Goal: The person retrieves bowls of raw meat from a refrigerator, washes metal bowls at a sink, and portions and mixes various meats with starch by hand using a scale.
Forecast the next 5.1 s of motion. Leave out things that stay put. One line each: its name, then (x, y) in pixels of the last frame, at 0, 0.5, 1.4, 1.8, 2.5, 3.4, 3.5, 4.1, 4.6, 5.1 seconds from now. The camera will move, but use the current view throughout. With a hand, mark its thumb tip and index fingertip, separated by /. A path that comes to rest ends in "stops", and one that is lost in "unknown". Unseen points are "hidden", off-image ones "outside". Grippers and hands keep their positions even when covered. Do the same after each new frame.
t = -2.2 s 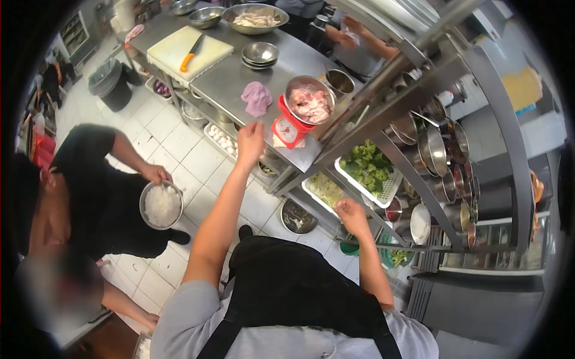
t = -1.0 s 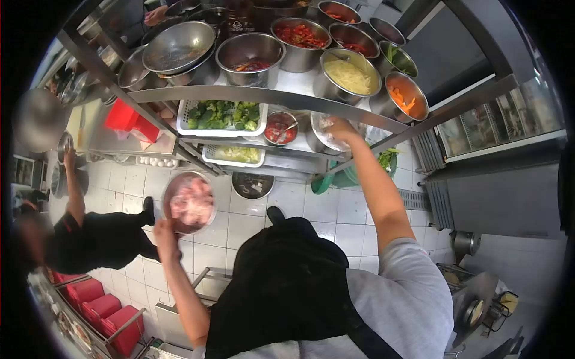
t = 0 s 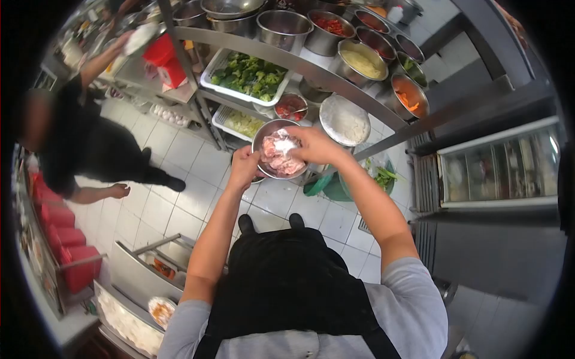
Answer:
steel bowl of pink raw meat: (280, 150) (261, 206) (284, 323) (277, 324) (240, 278) (159, 176) (149, 158) (98, 123) (101, 85) (83, 76)
left hand: (259, 152)/(263, 153) (249, 215)/(250, 211) (280, 324)/(275, 320) (273, 324)/(271, 322) (244, 284)/(236, 282) (158, 188)/(157, 190) (152, 171)/(149, 172) (100, 133)/(97, 126) (99, 96)/(98, 88) (82, 84)/(86, 75)
right hand: (293, 153)/(286, 128) (268, 208)/(244, 198) (294, 317)/(269, 323) (274, 311)/(261, 314) (243, 268)/(219, 266) (165, 183)/(151, 164) (149, 156)/(142, 139) (109, 122)/(103, 114) (105, 94)/(107, 79) (90, 84)/(88, 76)

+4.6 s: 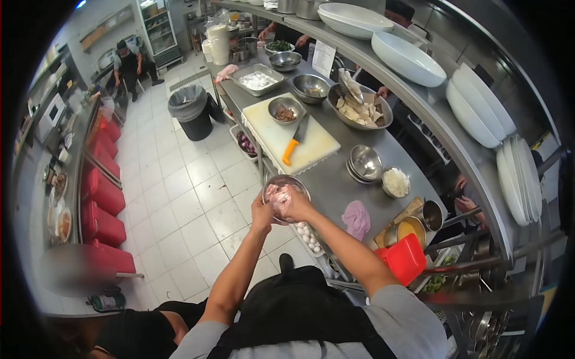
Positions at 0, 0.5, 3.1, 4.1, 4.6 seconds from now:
steel bowl of pink raw meat: (286, 198) (256, 150) hidden hidden hidden
steel mixing bowl: (365, 162) (365, 162) (365, 162) (367, 168) (398, 280)
left hand: (271, 203)/(271, 184) (245, 151)/(252, 137) (298, 98)/(304, 98) (361, 155)/(358, 153) (361, 259)/(359, 257)
right hand: (281, 209)/(288, 182) (254, 158)/(253, 138) (273, 205)/(276, 205) (353, 357)/(353, 354) outside

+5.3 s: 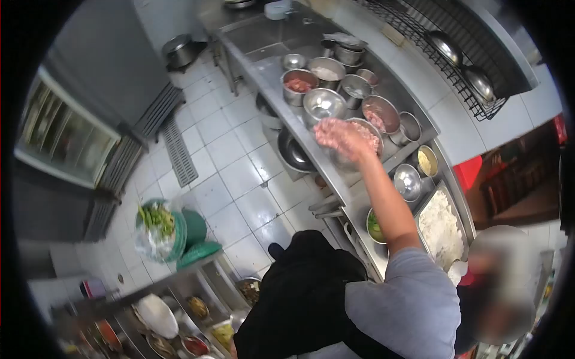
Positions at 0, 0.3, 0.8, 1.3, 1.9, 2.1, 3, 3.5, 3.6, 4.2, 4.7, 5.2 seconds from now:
steel mixing bowl: (208, 283) (195, 215) (224, 100) (286, 58) (308, 56) (305, 57) (307, 51) (323, 60) (322, 59) (295, 48) (300, 49) (326, 56)
handful of white raw meat pieces: hidden (323, 68) (321, 79) (325, 83) (303, 48) (303, 60) (304, 53) (319, 65) (319, 64) (294, 50) (299, 50) (321, 59)
left hand: (236, 325)/(235, 324) (188, 226)/(188, 224) (214, 99)/(216, 98) (272, 51)/(277, 54) (299, 47)/(302, 51) (293, 48)/(297, 52) (299, 42)/(302, 46) (315, 53)/(319, 57) (313, 53)/(318, 56) (285, 39)/(288, 40) (291, 39)/(294, 41) (318, 46)/(323, 51)
right hand: (327, 125)/(321, 121) (333, 70)/(335, 63) (317, 81)/(320, 73) (327, 79)/(335, 77) (310, 46)/(314, 43) (327, 48)/(329, 45) (333, 51)/(340, 54) (327, 50)/(332, 48) (327, 47)/(329, 45) (320, 81)/(324, 82) (332, 58)/(339, 59) (329, 47)/(332, 47)

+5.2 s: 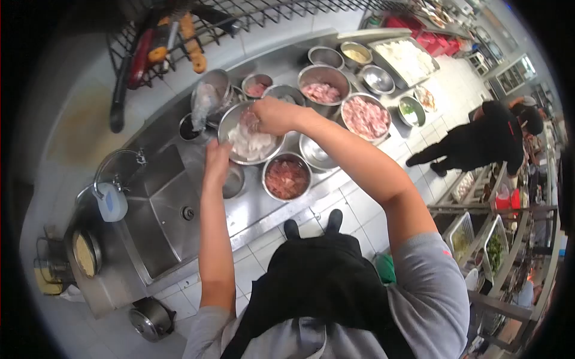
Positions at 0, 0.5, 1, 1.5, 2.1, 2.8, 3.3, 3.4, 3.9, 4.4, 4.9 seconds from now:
steel mixing bowl: (251, 133) (388, 144) (480, 196) (518, 192) (515, 204) (515, 204) (516, 203) (515, 203) (514, 204) (514, 193) (486, 215)
handful of white raw meat pieces: (251, 141) (387, 144) (491, 201) (523, 192) (520, 201) (515, 203) (515, 203) (513, 204) (514, 204) (502, 210) (485, 217)
left hand: (228, 143)/(232, 137) (372, 136)/(378, 135) (480, 181)/(479, 184) (519, 180)/(516, 182) (517, 194)/(515, 193) (518, 192)/(513, 191) (518, 192)/(514, 191) (518, 193)/(513, 191) (516, 196)/(513, 193) (516, 185)/(515, 184) (493, 202)/(491, 202)
right hand: (256, 125)/(250, 120) (391, 161)/(388, 146) (498, 198)/(498, 193) (530, 194)/(529, 192) (528, 200)/(527, 203) (525, 205)/(523, 207) (521, 204)/(520, 206) (520, 206)/(519, 208) (523, 205)/(523, 207) (526, 196)/(524, 195) (483, 262)/(483, 261)

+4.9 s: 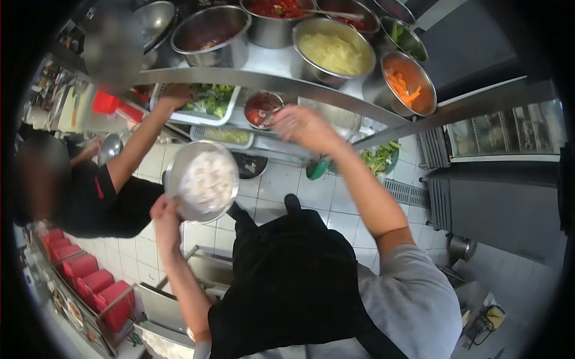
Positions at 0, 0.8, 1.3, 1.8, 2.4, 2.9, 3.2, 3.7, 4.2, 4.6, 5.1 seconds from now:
steel mixing bowl: (202, 181) (289, 192) (282, 217) (289, 264) (270, 309) (273, 297) (277, 267) (309, 192) (299, 173) (289, 185) (270, 214)
handful of white raw meat pieces: (207, 181) (289, 194) (279, 218) (283, 265) (268, 306) (270, 300) (271, 270) (311, 203) (299, 174) (288, 187) (264, 215)
left hand: (173, 195)/(177, 196) (266, 193)/(266, 199) (268, 226)/(270, 222) (282, 272)/(280, 270) (271, 310)/(270, 309) (267, 305)/(262, 299) (274, 277)/(268, 270) (296, 210)/(292, 200) (283, 186)/(282, 175) (271, 194)/(272, 184) (255, 222)/(256, 213)
right hand: (284, 122)/(277, 117) (308, 144)/(301, 133) (290, 209)/(267, 198) (289, 248)/(263, 242) (270, 290)/(244, 287) (270, 286)/(247, 288) (272, 255)/(249, 253) (310, 197)/(293, 195) (300, 143)/(292, 132) (312, 106)/(312, 99) (270, 199)/(247, 193)

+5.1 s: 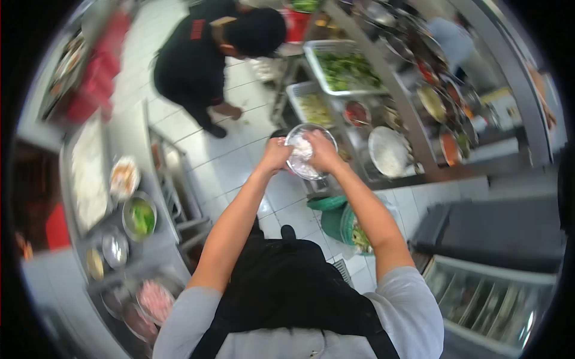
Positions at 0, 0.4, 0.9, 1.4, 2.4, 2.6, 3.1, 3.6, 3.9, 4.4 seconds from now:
steel mixing bowl: (310, 151) (261, 192) (226, 301) outside outside outside stops
handful of white raw meat pieces: (303, 150) (260, 194) (224, 294) outside outside outside outside stops
left hand: (293, 147)/(298, 145) (243, 203)/(245, 197) (227, 315)/(224, 309) outside outside outside outside outside outside outside/(152, 357)
right hand: (311, 152)/(306, 132) (262, 196)/(240, 184) (242, 294)/(216, 294) outside outside outside outside outside outside (213, 356)/outside

